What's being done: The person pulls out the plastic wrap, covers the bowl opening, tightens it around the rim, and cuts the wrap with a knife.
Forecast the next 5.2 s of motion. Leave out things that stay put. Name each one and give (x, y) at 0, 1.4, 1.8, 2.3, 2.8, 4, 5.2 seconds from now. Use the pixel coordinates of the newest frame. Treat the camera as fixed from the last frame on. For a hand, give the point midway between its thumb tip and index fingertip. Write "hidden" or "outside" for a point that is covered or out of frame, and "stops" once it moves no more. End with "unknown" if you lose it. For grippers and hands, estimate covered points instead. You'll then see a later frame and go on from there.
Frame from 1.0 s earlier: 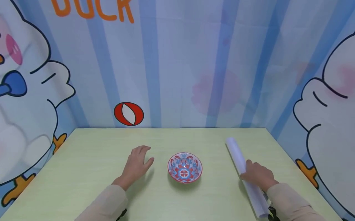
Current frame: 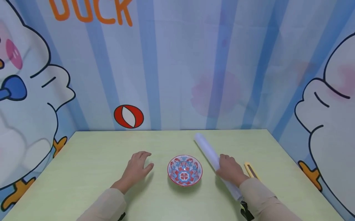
roll of plastic wrap: (217, 165) (183, 153) stops
left hand: (155, 155) (163, 149) (162, 149) (159, 146) (163, 145) (164, 141) (160, 140)
right hand: (216, 160) (201, 150) (203, 149) (204, 149) (203, 149) (205, 148) (208, 142)

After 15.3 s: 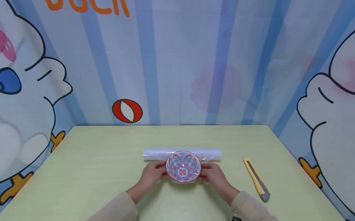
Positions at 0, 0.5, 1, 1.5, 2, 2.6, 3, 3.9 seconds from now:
roll of plastic wrap: (183, 153) (183, 153) (183, 153) (183, 153) (185, 153) (191, 156) (192, 157) (194, 162)
left hand: (169, 161) (178, 167) (173, 167) (173, 166) (174, 163) (171, 160) stops
right hand: (197, 164) (198, 166) (207, 156) (206, 152) (206, 153) (211, 163) (211, 168) (209, 172)

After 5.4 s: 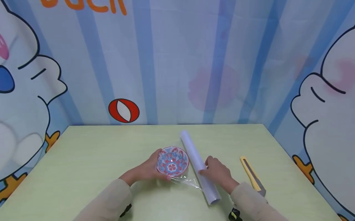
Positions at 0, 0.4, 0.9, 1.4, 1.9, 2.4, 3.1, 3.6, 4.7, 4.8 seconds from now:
roll of plastic wrap: (198, 164) (201, 167) (200, 168) (199, 168) (204, 169) (202, 169) (209, 170) stops
right hand: (201, 165) (202, 167) (200, 160) (199, 161) (203, 161) (202, 163) (208, 163) (208, 163) (248, 171) (248, 172)

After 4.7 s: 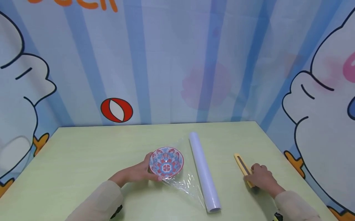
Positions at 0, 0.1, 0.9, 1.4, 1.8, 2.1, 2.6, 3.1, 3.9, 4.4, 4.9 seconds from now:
yellow utility knife: (246, 172) (246, 172) (233, 162) (213, 158) (210, 160) (209, 161) (213, 165) (215, 168) (222, 174) (218, 164) (202, 155)
right hand: (242, 168) (242, 169) (225, 159) (207, 156) (206, 155) (204, 154) (207, 153) (207, 153) (212, 155) (208, 149) (195, 145)

